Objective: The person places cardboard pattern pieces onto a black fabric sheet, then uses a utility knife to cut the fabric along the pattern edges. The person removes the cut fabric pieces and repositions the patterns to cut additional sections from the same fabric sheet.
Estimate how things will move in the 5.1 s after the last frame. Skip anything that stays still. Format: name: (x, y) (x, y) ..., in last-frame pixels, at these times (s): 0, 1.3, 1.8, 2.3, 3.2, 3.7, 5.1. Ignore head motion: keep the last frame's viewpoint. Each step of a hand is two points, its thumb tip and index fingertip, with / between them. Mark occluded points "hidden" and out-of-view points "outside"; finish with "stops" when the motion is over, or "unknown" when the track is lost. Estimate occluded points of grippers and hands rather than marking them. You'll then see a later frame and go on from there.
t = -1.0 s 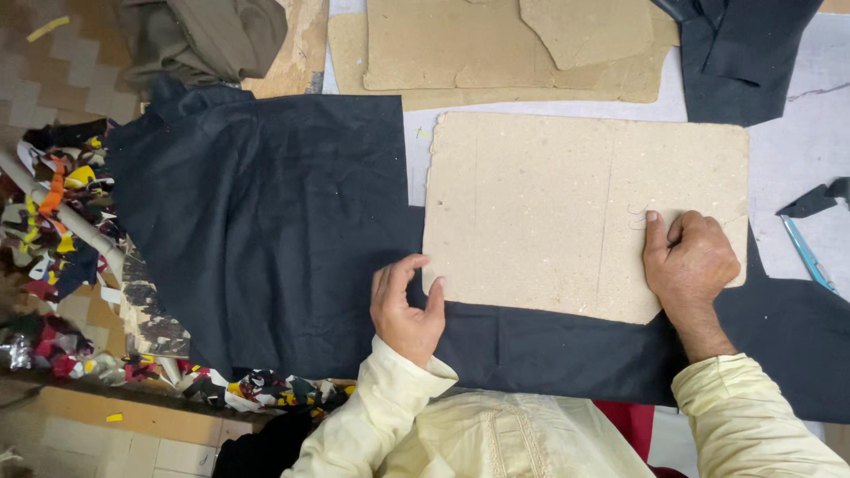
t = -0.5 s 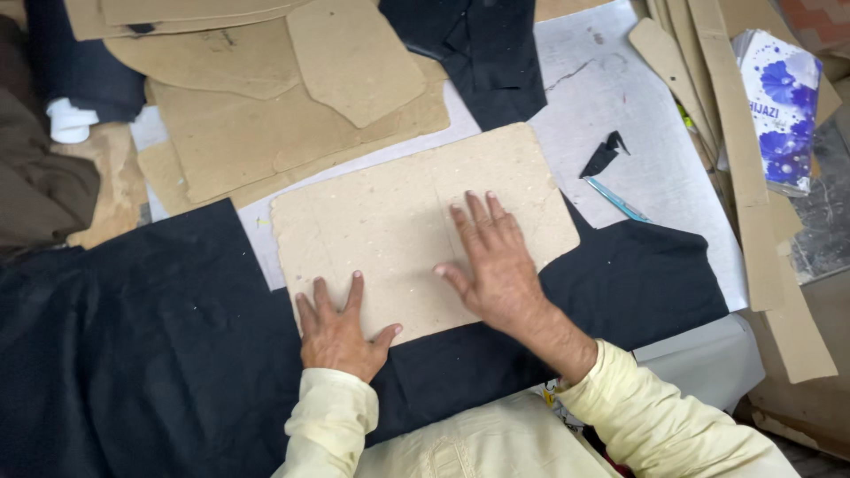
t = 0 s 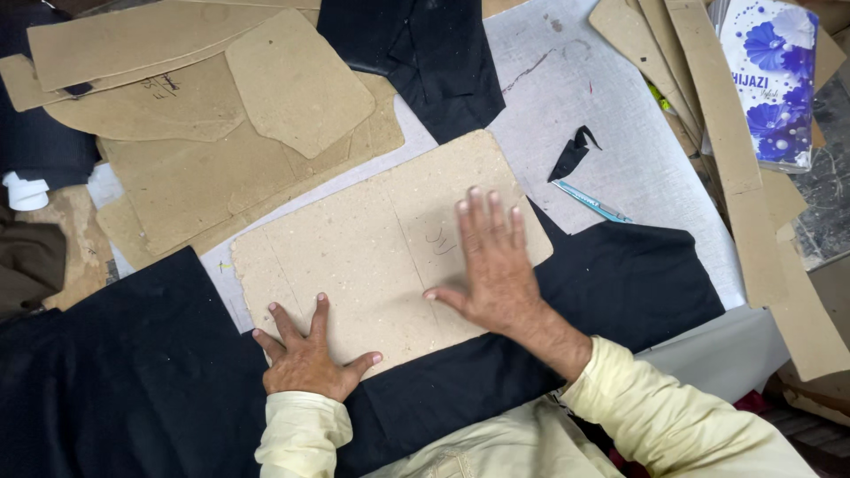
blue utility knife: (591, 202) (591, 202) hidden hidden hidden (242, 378) (281, 457)
left hand: (384, 359)/(319, 298) (364, 317)/(278, 297) (344, 328)/(263, 318) (208, 418)/(158, 395) (248, 356)/(269, 317) (262, 347)/(290, 316) (256, 339)/(285, 315)
right hand: (427, 296)/(463, 211) (471, 254)/(512, 191) unknown

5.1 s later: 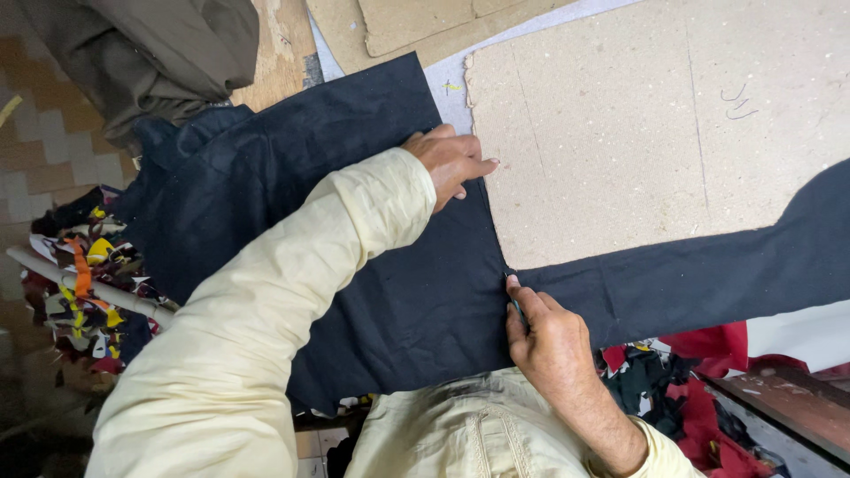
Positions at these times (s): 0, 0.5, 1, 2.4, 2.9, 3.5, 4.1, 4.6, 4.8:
blue utility knife: (518, 309) (523, 303) (597, 272) (683, 252) (800, 238) outside (844, 233) (807, 198) (809, 196)
large black fabric sheet: (414, 276) (424, 286) (369, 204) (451, 189) stops
left hand: (459, 184)/(501, 161) (446, 197)/(477, 161) (514, 241)/(519, 201) (507, 246)/(548, 192) (499, 252)/(533, 201) (501, 255)/(529, 203) (773, 151)/(809, 153) (829, 146)/outside (833, 143)/outside
right hand: (510, 308)/(510, 281) (520, 309)/(514, 282) (571, 285)/(534, 266) (645, 260)/(617, 244) (755, 245)/(724, 226) (831, 244)/(799, 222) outside outside outside

